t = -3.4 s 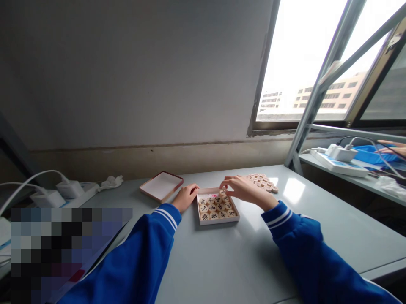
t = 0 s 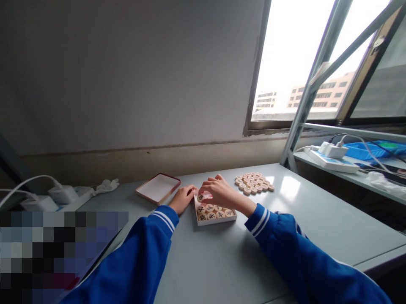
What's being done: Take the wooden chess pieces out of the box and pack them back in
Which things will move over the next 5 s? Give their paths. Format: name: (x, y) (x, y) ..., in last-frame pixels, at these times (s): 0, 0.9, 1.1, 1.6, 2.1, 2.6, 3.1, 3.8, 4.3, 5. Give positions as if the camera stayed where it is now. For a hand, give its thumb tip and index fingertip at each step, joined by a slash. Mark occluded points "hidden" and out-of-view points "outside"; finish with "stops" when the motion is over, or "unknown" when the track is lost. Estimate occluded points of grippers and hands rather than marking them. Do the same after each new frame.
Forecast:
round wooden chess piece: (200, 198) (205, 203) (204, 201) (221, 184) hidden hidden hidden hidden hidden hidden
round wooden chess piece: hidden hidden hidden hidden (214, 200) (216, 191) (234, 188) hidden hidden hidden
round wooden chess piece: hidden hidden hidden hidden hidden hidden hidden (220, 200) (223, 191) hidden
right hand: (201, 201)/(201, 194) (209, 202)/(205, 199) (208, 204)/(206, 199) (222, 185)/(223, 185) (212, 200)/(211, 197) (213, 194)/(209, 190) (229, 192)/(220, 187) (218, 198)/(216, 198) (224, 194)/(221, 192) (210, 205)/(204, 201)

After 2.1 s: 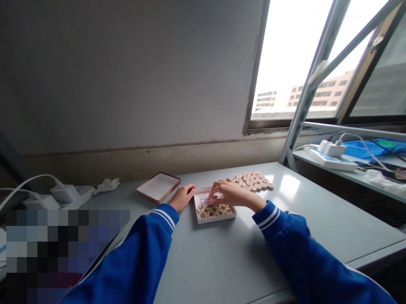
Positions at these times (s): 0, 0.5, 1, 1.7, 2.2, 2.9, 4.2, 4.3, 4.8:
round wooden chess piece: (214, 198) (216, 189) (234, 186) hidden hidden hidden hidden hidden hidden
round wooden chess piece: hidden hidden hidden (220, 198) (223, 189) hidden hidden hidden hidden
round wooden chess piece: hidden hidden hidden hidden (201, 209) (201, 207) (224, 175) (228, 177) hidden
right hand: (212, 198)/(211, 196) (213, 192)/(209, 188) (229, 190)/(220, 186) (218, 196)/(216, 196) (224, 192)/(221, 190) (210, 203)/(204, 199) (223, 174)/(223, 176) (227, 174)/(227, 176) (221, 176)/(218, 175)

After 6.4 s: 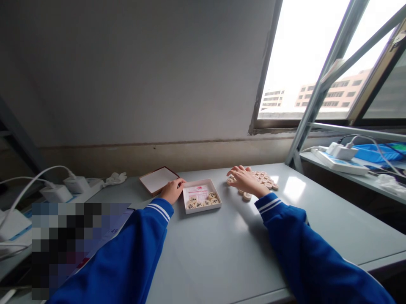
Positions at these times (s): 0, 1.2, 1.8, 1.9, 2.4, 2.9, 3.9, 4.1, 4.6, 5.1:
round wooden chess piece: (211, 196) (219, 183) hidden hidden hidden hidden hidden hidden hidden hidden
round wooden chess piece: hidden (207, 203) (203, 202) (204, 202) (205, 201) (229, 188) hidden hidden hidden hidden
round wooden chess piece: hidden (216, 202) (216, 202) (216, 202) (216, 202) (216, 202) (208, 200) (210, 199) (233, 193) (243, 201)
right hand: (227, 181)/(226, 178) (218, 184)/(218, 183) (205, 201)/(199, 203) (206, 203)/(201, 204) (204, 206)/(203, 203) (229, 191)/(226, 188) (209, 206)/(207, 201) (210, 202)/(210, 195) (229, 194)/(221, 190) (242, 199)/(240, 197)

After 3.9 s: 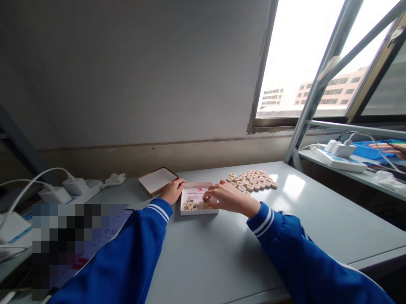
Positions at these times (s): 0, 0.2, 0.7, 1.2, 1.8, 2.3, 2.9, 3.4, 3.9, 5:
round wooden chess piece: (207, 199) (209, 198) (232, 192) (242, 200) (235, 197) hidden hidden hidden hidden hidden
round wooden chess piece: (195, 206) (195, 206) (195, 206) (195, 206) (195, 206) (194, 207) (200, 203) (236, 202) hidden hidden
round wooden chess piece: (190, 202) (190, 202) (190, 202) (190, 202) (190, 202) (190, 202) (190, 202) (190, 202) (190, 202) (227, 190)
right hand: (208, 205)/(206, 200) (209, 201)/(208, 194) (228, 193)/(220, 189) (241, 198)/(239, 196) (239, 197)/(236, 202) (204, 209)/(197, 205) (202, 209)/(200, 202) (239, 203)/(234, 197) (231, 200)/(224, 195) (226, 191)/(223, 186)

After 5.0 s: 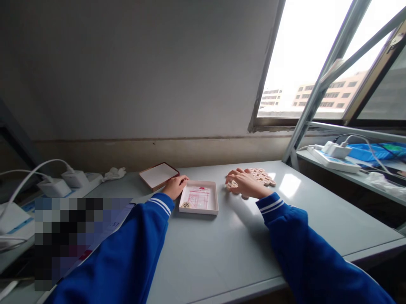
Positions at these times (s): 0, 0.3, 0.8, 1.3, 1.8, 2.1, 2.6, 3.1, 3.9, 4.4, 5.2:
folded red-and-white chessboard sheet: (199, 198) (199, 198) (199, 198) (199, 198) (203, 202) (227, 193) (246, 223) (256, 234) (202, 198) stops
round wooden chess piece: (186, 205) (186, 205) (210, 188) hidden hidden hidden hidden hidden hidden hidden hidden
left hand: (186, 180)/(190, 182) (186, 180)/(190, 182) (184, 180)/(187, 181) (185, 180)/(188, 181) (187, 182)/(190, 183) (185, 183)/(188, 184) (185, 180)/(187, 181) (185, 178)/(187, 174) (176, 175)/(174, 161) (195, 197)/(192, 191) (198, 200)/(194, 199)
right hand: (227, 188)/(224, 183) (199, 199)/(193, 195) (207, 195)/(206, 189) (212, 193)/(205, 189) (201, 205)/(199, 199) (220, 185)/(219, 187) (245, 217)/(232, 200) (243, 229)/(234, 218) (203, 184)/(200, 181) (203, 189)/(196, 187) (201, 191)/(199, 190)

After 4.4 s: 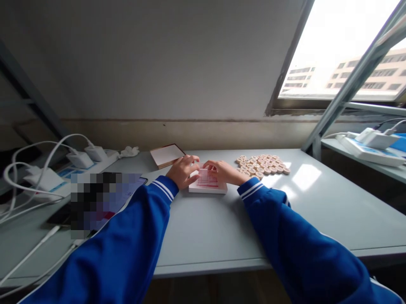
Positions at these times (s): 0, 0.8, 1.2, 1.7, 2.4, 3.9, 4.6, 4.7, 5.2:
folded red-and-white chessboard sheet: (206, 178) (207, 180) (210, 179) (216, 186) stops
round wooden chess piece: (235, 176) (235, 176) (235, 176) (231, 178) (221, 167) (202, 172) (211, 171) stops
left hand: (201, 176)/(199, 172) (204, 180)/(201, 179) (206, 182)/(205, 180) (204, 180)/(207, 179) (194, 163)/(194, 164) (205, 174)/(204, 169) (218, 177)/(211, 168) (217, 176)/(210, 169) (215, 174)/(210, 168)
right hand: (211, 171)/(203, 168) (208, 172)/(206, 171) (238, 176)/(231, 169) (234, 182)/(228, 175) (221, 170)/(220, 166) (233, 166)/(233, 164) (237, 168)/(236, 169) (244, 173)/(242, 171) (246, 177)/(245, 173)

